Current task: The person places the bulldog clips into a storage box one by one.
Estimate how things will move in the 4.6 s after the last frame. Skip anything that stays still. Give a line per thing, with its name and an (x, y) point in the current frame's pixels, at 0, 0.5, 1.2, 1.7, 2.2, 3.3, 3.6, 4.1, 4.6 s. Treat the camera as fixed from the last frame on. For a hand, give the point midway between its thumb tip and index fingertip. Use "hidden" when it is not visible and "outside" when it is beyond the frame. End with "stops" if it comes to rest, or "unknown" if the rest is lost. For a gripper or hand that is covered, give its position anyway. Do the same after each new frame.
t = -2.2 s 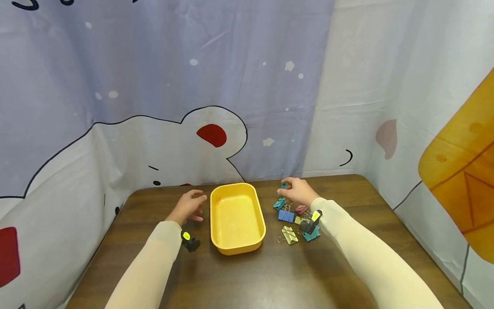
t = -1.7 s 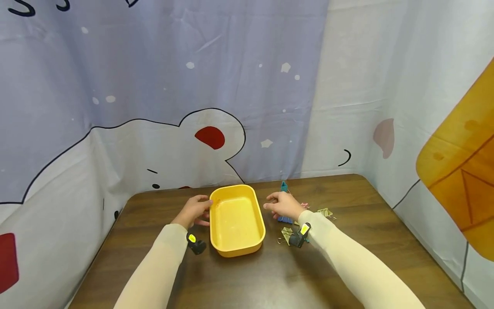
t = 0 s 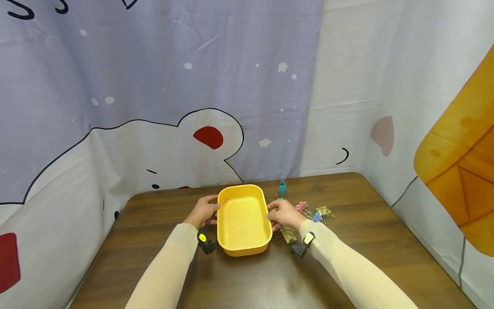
left hand: (220, 199) (221, 197) (220, 211) stops
right hand: (266, 212) (266, 210) (265, 210) (266, 208) (270, 196) (287, 181) (287, 183) stops

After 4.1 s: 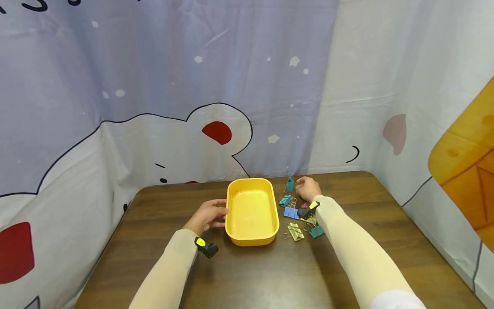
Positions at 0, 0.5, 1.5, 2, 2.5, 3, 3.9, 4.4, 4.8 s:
teal bulldog clip: (290, 185) (290, 185) (293, 187) (293, 189) (293, 188) (293, 182) (278, 176) (264, 181) (255, 185)
right hand: (296, 186) (296, 184) (300, 183) (301, 188) (301, 188) (301, 180) (288, 172) (273, 176) (264, 178)

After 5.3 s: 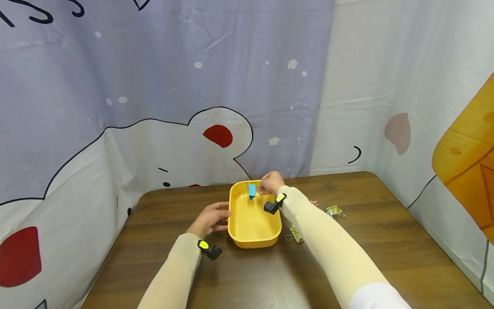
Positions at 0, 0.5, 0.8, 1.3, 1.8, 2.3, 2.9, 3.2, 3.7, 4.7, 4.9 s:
teal bulldog clip: (287, 202) (287, 202) (287, 202) (287, 202) (287, 202) (287, 202) (287, 202) (287, 203) (285, 197) (279, 184) (276, 183)
right hand: (260, 182) (259, 184) (258, 185) (268, 177) (286, 177) (293, 186) (293, 196) (291, 197) (291, 191) (285, 177) (282, 175)

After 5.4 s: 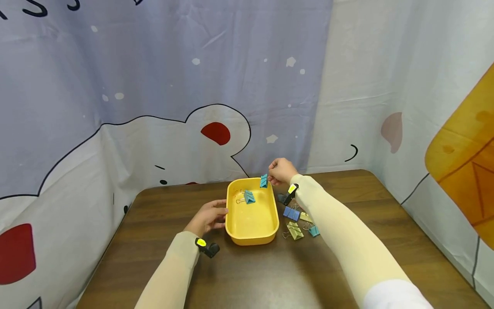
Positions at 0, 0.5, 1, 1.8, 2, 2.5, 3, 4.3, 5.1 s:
teal bulldog clip: (264, 181) (259, 185) (257, 187) (257, 192) (256, 194) stops
right hand: (269, 171) (264, 175) (262, 177) (261, 181) (261, 182) (262, 180) (272, 174) (288, 191) (290, 200)

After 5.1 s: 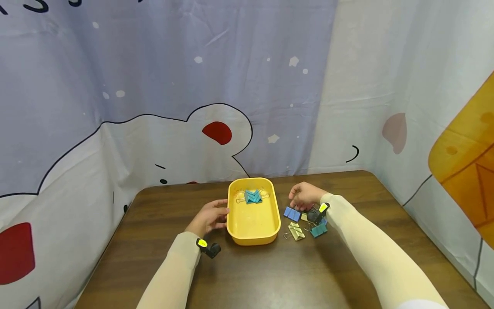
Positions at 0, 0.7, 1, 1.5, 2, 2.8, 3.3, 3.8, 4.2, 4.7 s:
blue bulldog clip: (292, 214) (289, 203) (288, 197) (280, 193) (265, 194) (251, 204) (245, 207) (242, 211) stops
right hand: (292, 200) (289, 189) (288, 183) (280, 178) (267, 179) (253, 190) (248, 190) (252, 186) (266, 180) (289, 181)

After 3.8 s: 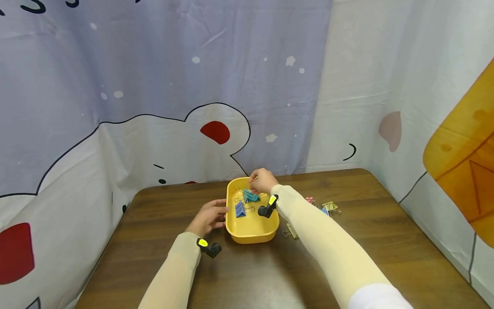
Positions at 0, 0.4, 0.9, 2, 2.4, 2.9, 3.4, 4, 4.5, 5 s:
pink bulldog clip: (310, 200) (310, 200) (310, 200) (310, 200) (310, 200) (307, 204) (305, 200) (301, 193) (295, 191) (288, 188)
right hand: (250, 185) (264, 179) (287, 180) (310, 194) (309, 197) (309, 198) (308, 192) (303, 185) (298, 182) (290, 179)

